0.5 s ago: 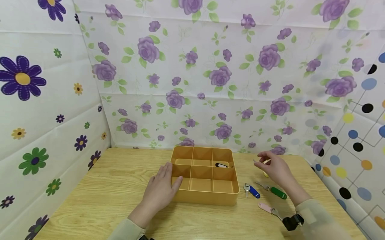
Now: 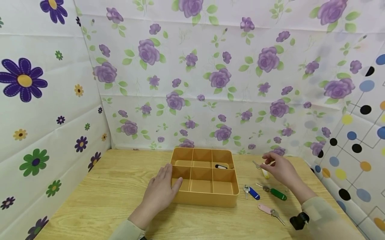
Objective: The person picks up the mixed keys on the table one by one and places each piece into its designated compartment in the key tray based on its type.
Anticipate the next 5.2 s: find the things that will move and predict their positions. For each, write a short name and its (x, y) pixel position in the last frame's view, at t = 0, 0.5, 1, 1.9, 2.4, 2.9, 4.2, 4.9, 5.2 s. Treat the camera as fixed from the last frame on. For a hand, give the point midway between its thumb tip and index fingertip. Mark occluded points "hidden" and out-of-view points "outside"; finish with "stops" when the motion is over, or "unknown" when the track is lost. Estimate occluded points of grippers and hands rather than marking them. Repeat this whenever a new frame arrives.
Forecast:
key with yellow tag: (264, 172) (264, 172) (264, 172) (264, 172) (259, 166) (258, 166) (259, 173) stops

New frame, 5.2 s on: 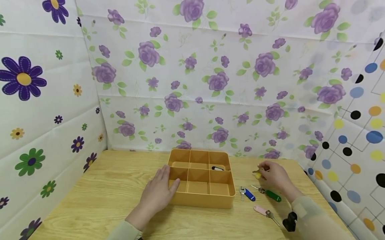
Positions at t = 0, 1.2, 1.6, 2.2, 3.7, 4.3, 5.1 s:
key with yellow tag: (257, 175) (249, 158) (239, 150) (219, 148) (199, 152) hidden hidden
right hand: (255, 169) (249, 162) (239, 154) (218, 152) (200, 155) (203, 152) (231, 150)

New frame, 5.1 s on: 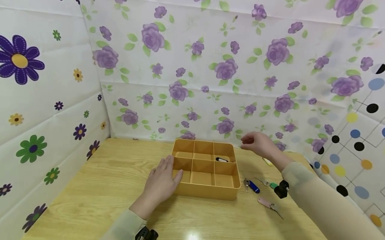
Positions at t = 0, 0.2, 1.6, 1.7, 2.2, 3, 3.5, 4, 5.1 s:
right hand: (237, 143) (245, 144) (267, 156) (267, 156) (266, 163) (265, 162) (267, 166) (267, 166) (265, 161)

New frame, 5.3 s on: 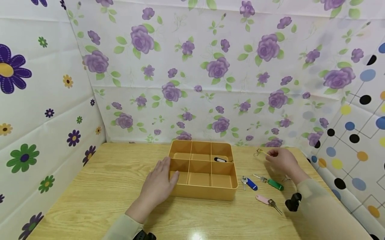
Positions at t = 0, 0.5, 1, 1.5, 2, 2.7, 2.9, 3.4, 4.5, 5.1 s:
key with yellow tag: (262, 152) (257, 149) (252, 145) (246, 143) (238, 141) (221, 140) (217, 140) (206, 142) hidden hidden
right hand: (262, 156) (256, 153) (250, 150) (244, 148) (237, 147) (221, 145) (217, 144) (207, 145) (222, 145) (243, 156)

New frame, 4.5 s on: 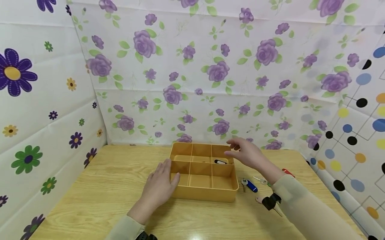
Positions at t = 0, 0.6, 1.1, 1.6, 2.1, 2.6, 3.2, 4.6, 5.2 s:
key with blue tag: (250, 185) (250, 185) (250, 185) (250, 185) (250, 183) (249, 182) (251, 179) (252, 163) (247, 153)
right hand: (222, 147) (243, 157) (250, 172) (246, 181) (245, 185) (246, 184) (248, 181) (248, 165) (242, 156)

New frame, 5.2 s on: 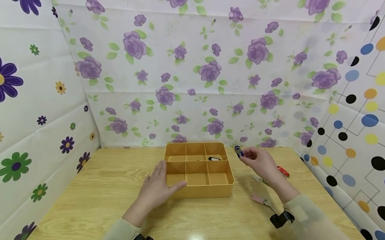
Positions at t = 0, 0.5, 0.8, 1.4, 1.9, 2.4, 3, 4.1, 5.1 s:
key with blue tag: (239, 152) (233, 146) (229, 145) (219, 144) (209, 143) (197, 147) (190, 146) (183, 152) hidden
right hand: (236, 155) (230, 150) (227, 149) (218, 148) (208, 148) (198, 150) (191, 150) (184, 155) (188, 150)

